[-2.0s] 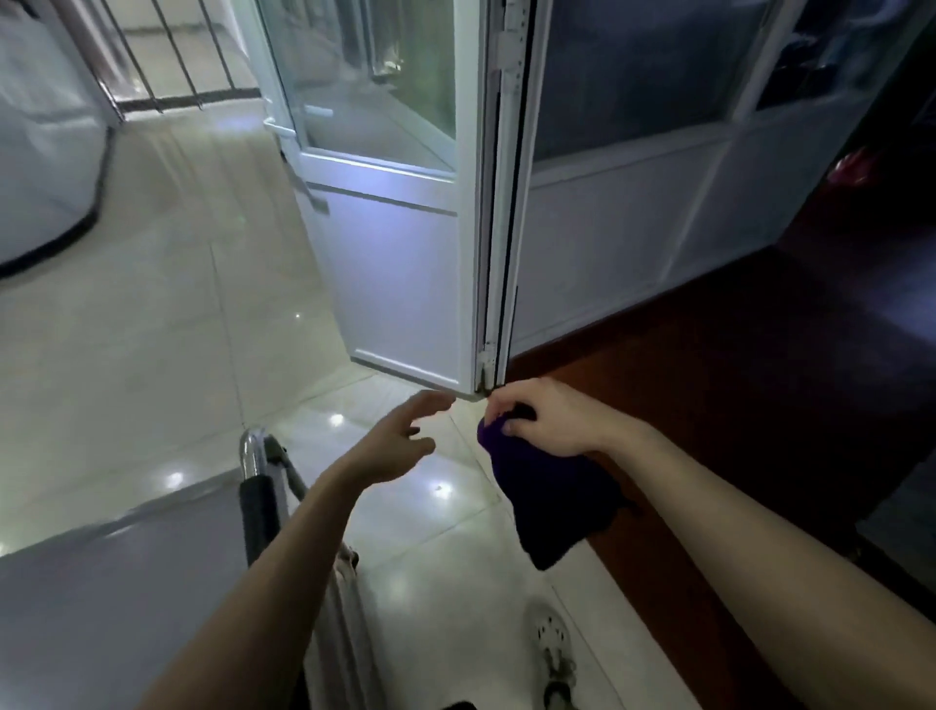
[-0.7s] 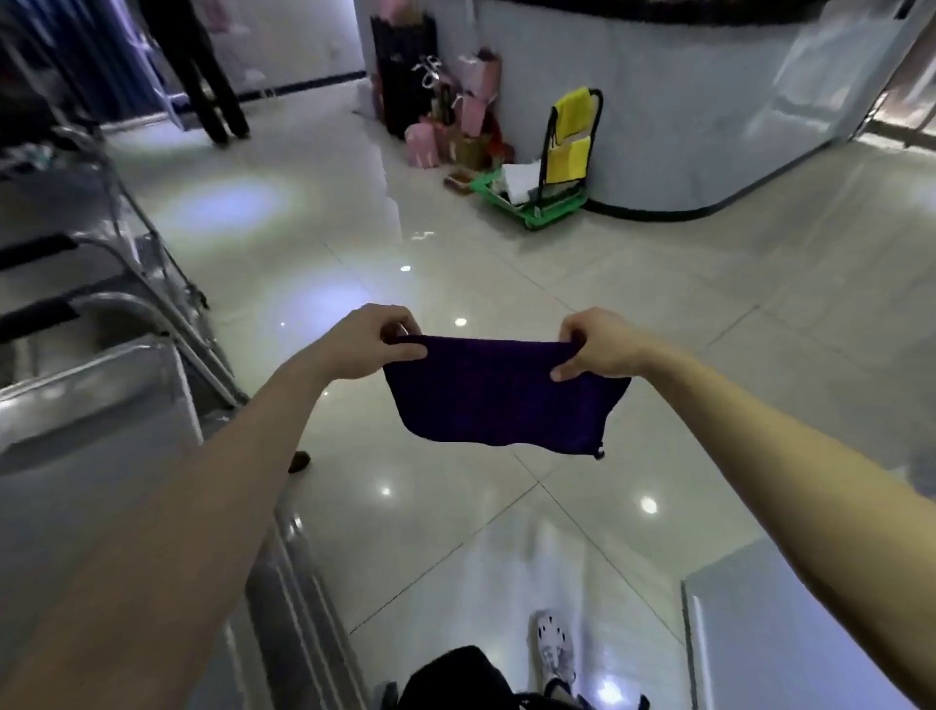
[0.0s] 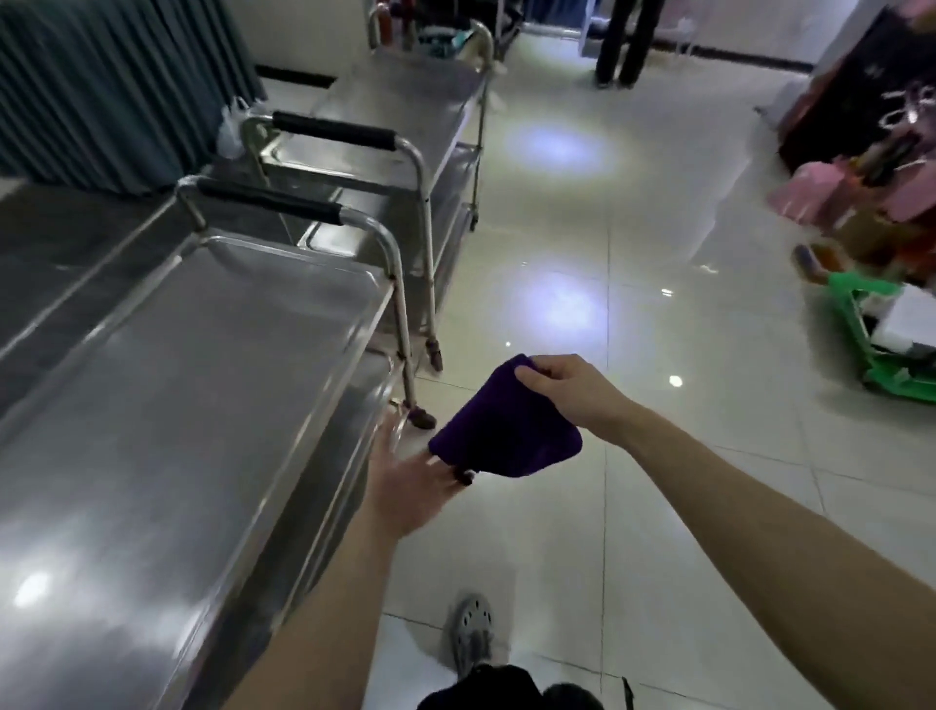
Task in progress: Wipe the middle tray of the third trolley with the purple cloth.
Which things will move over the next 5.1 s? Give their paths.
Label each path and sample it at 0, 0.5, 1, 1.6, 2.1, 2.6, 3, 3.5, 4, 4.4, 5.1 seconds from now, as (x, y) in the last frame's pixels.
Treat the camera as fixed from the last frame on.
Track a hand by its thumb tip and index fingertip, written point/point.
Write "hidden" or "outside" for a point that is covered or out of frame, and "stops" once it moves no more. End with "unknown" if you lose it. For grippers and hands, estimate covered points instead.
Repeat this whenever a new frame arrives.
purple cloth: (505, 425) (411, 401) (368, 518) (354, 656) (299, 628) (299, 620) (296, 615) (251, 669) (247, 600) (255, 675) (292, 622)
left hand: (408, 410)/(461, 433) (368, 425)/(371, 422) (337, 565)/(311, 562) (305, 699)/(296, 704) (278, 660)/(267, 652) outside outside stops
right hand: (523, 364)/(511, 381) (438, 354)/(425, 355) (379, 468)/(375, 459) (357, 621)/(346, 592) (306, 590)/(299, 588) (295, 655)/(271, 634) (291, 653)/(264, 629) outside/(218, 694) (235, 645)/(214, 612) outside/(221, 705) (292, 656)/(262, 651)

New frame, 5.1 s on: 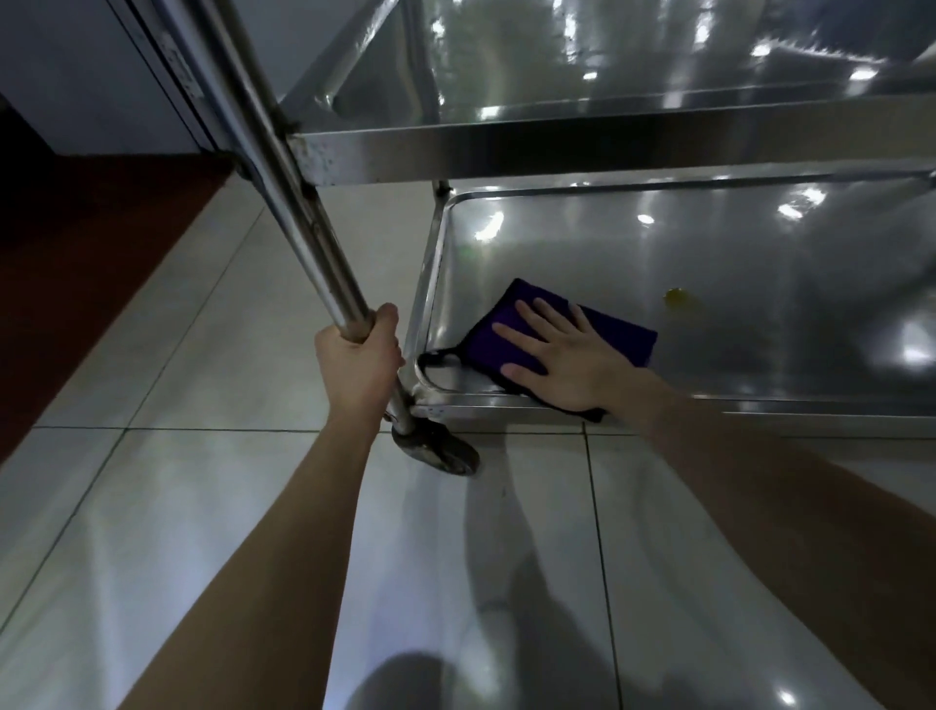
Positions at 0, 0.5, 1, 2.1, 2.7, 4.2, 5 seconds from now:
purple cloth: (553, 345) (497, 300) (636, 308) (632, 275) (857, 334) outside outside
left hand: (389, 313)/(389, 339) (386, 312)/(386, 346) (487, 373)/(439, 384) (652, 398)/(564, 321) (670, 408)/(572, 334) (863, 412)/(721, 316) (875, 425)/(750, 315)
right hand: (504, 364)/(499, 322) (449, 291)/(466, 265) (573, 315)/(584, 275) (580, 282)/(586, 253) (789, 323)/(805, 293) outside (930, 286)/outside

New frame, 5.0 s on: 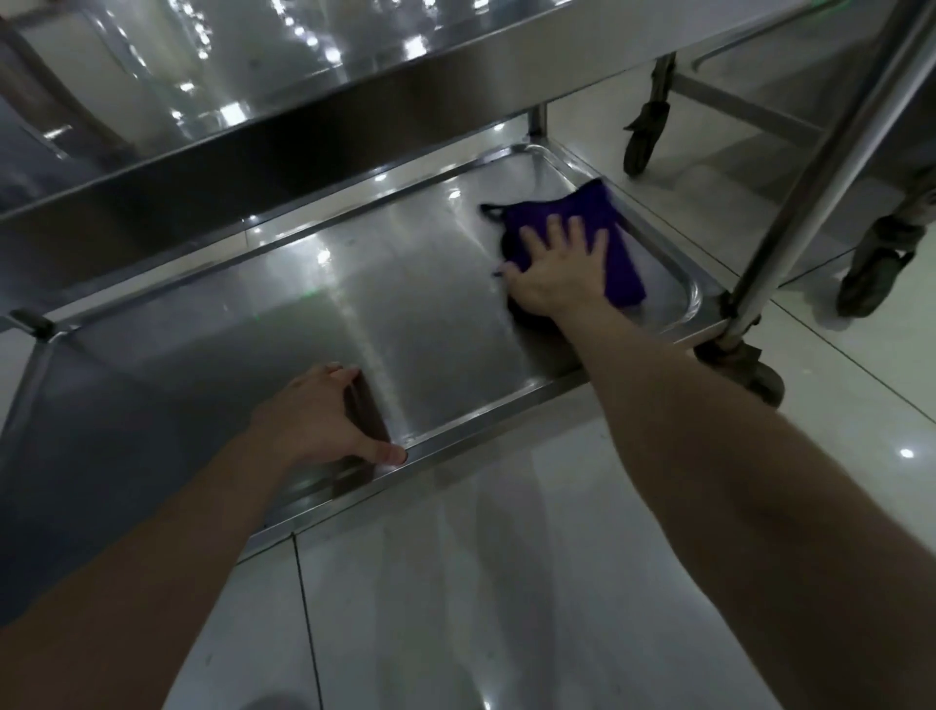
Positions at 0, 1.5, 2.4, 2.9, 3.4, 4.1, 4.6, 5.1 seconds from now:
purple cloth: (569, 252) (597, 304) (315, 426) (320, 292) (301, 448) (274, 459) (70, 466) (42, 543)
left hand: (422, 464)/(358, 360) (429, 462)/(362, 367) (204, 476)/(180, 435) (205, 466)/(170, 425) (184, 469)/(161, 431) outside outside outside
right hand: (506, 264)/(527, 226) (539, 326)/(550, 282) (278, 473)/(279, 403) (285, 314)/(297, 269) (268, 493)/(267, 431) (198, 520)/(226, 438) outside/(14, 454) outside

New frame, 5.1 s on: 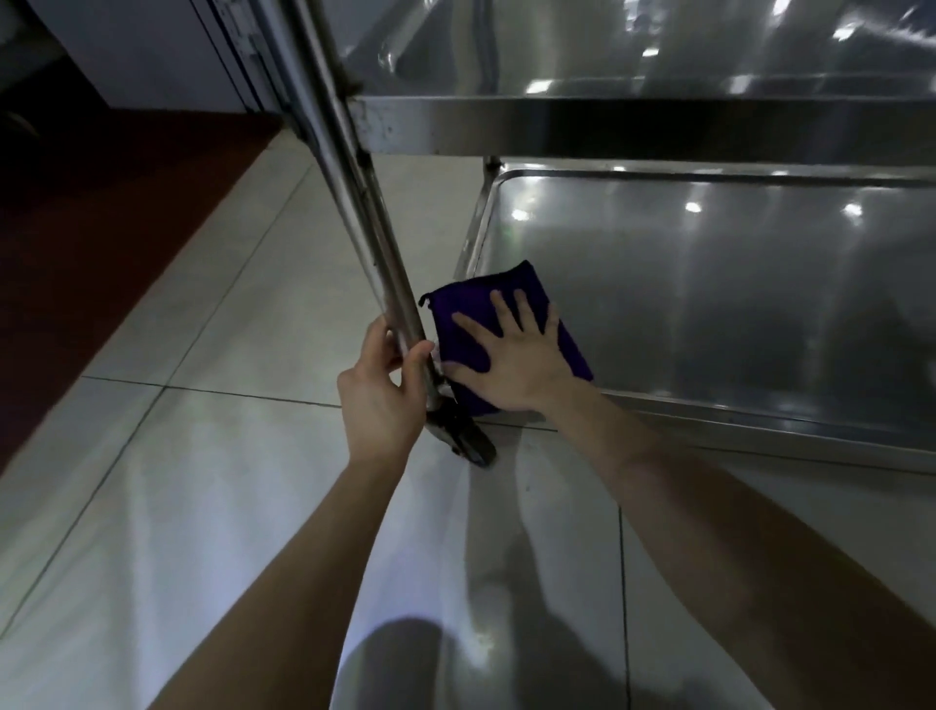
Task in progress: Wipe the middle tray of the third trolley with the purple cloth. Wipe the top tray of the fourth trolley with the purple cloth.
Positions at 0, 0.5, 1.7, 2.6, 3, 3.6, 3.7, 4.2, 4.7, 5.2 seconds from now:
purple cloth: (505, 337) (690, 394) hidden hidden hidden hidden hidden hidden hidden hidden
left hand: (422, 336)/(404, 316) (430, 379)/(392, 382) unknown
right hand: (445, 363)/(459, 311) (685, 438)/(648, 385) unknown

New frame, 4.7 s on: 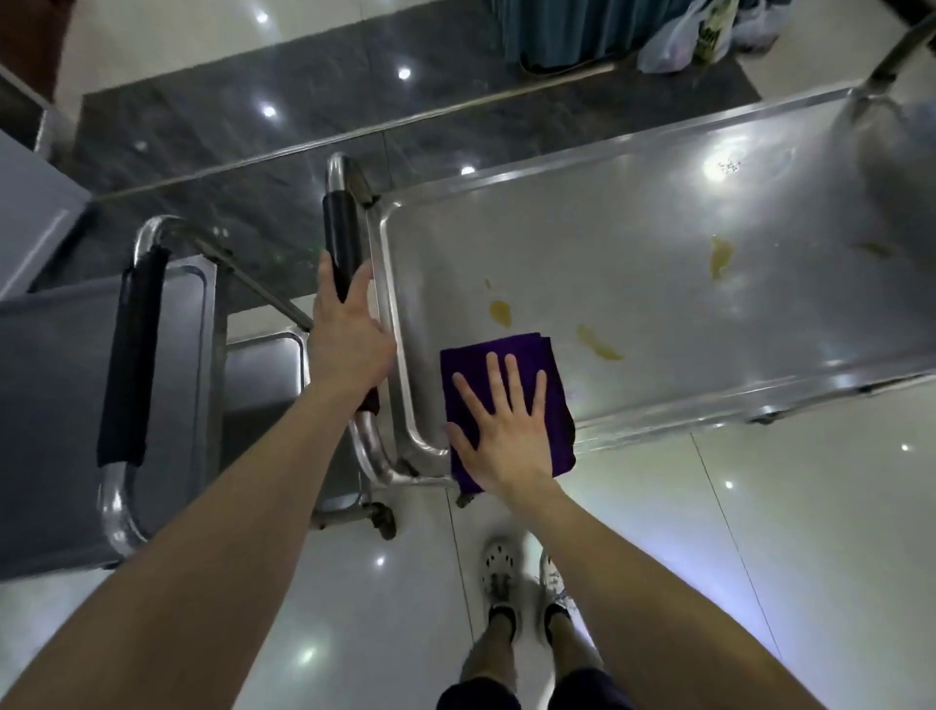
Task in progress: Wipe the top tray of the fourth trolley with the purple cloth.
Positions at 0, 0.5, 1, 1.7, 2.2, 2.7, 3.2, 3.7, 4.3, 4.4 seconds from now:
purple cloth: (506, 411) (604, 314) (495, 369) (457, 203) (455, 392) (431, 198) (435, 382) (645, 340) (632, 342) (645, 336)
left hand: (379, 327)/(372, 261) (374, 326)/(368, 262) (373, 316)/(367, 253) (372, 300)/(367, 242) (365, 300)/(361, 239) (363, 298)/(355, 236) (357, 298)/(352, 237) (356, 311)/(350, 246) (572, 339)/(561, 234) (575, 340)/(564, 235)
right hand: (454, 423)/(467, 375) (549, 307)/(573, 266) (464, 405)/(442, 366) (415, 218)/(408, 183) (441, 436)/(405, 417) (390, 213)/(384, 181) (398, 410)/(380, 369) (598, 341)/(606, 297) (586, 349)/(590, 304) (604, 356)/(595, 311)

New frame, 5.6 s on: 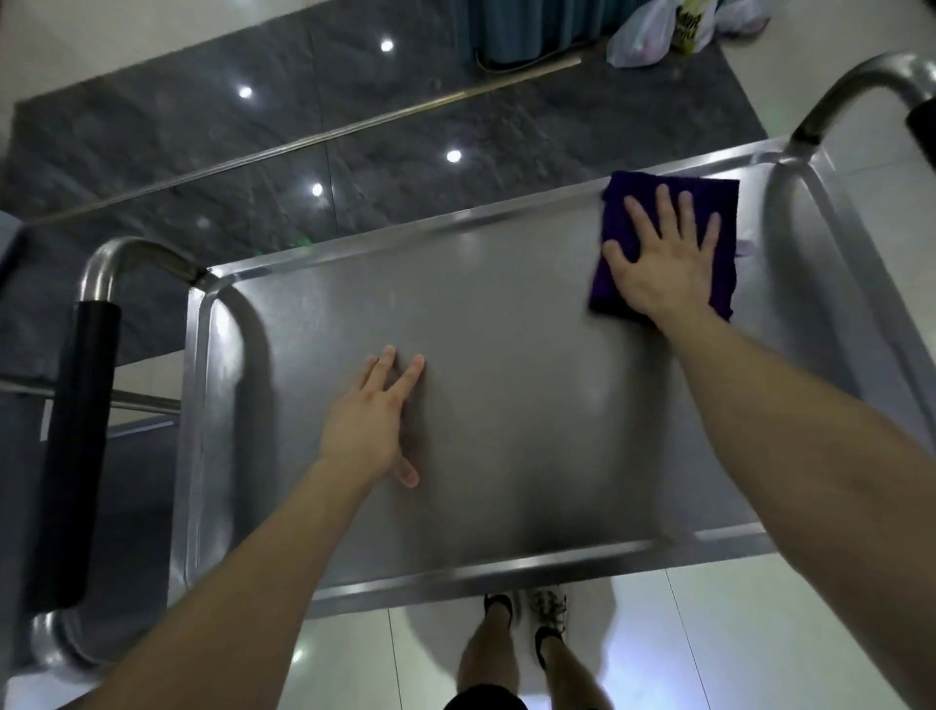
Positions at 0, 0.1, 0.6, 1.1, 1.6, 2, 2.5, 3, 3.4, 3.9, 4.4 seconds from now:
purple cloth: (667, 249) (640, 253) (505, 283) (728, 236) (541, 298) (743, 338) (628, 402) (772, 275) (587, 269) (810, 324) (751, 470)
left hand: (427, 485)/(420, 345) (425, 485)/(419, 343) (424, 485)/(417, 343) (418, 484)/(412, 346) (428, 494)/(410, 350) (416, 495)/(417, 353) (552, 460)/(523, 314) (552, 453)/(522, 312) (549, 447)/(525, 308) (558, 453)/(531, 311) (551, 460)/(521, 323)
right hand: (609, 244)/(635, 204) (577, 244)/(611, 204) (464, 302)/(455, 259) (671, 234)/(689, 190) (510, 325)/(489, 283) (682, 332)/(706, 284) (576, 414)/(581, 356) (718, 278)/(727, 229) (546, 296)/(533, 247) (747, 324)/(766, 273) (709, 483)/(699, 426)

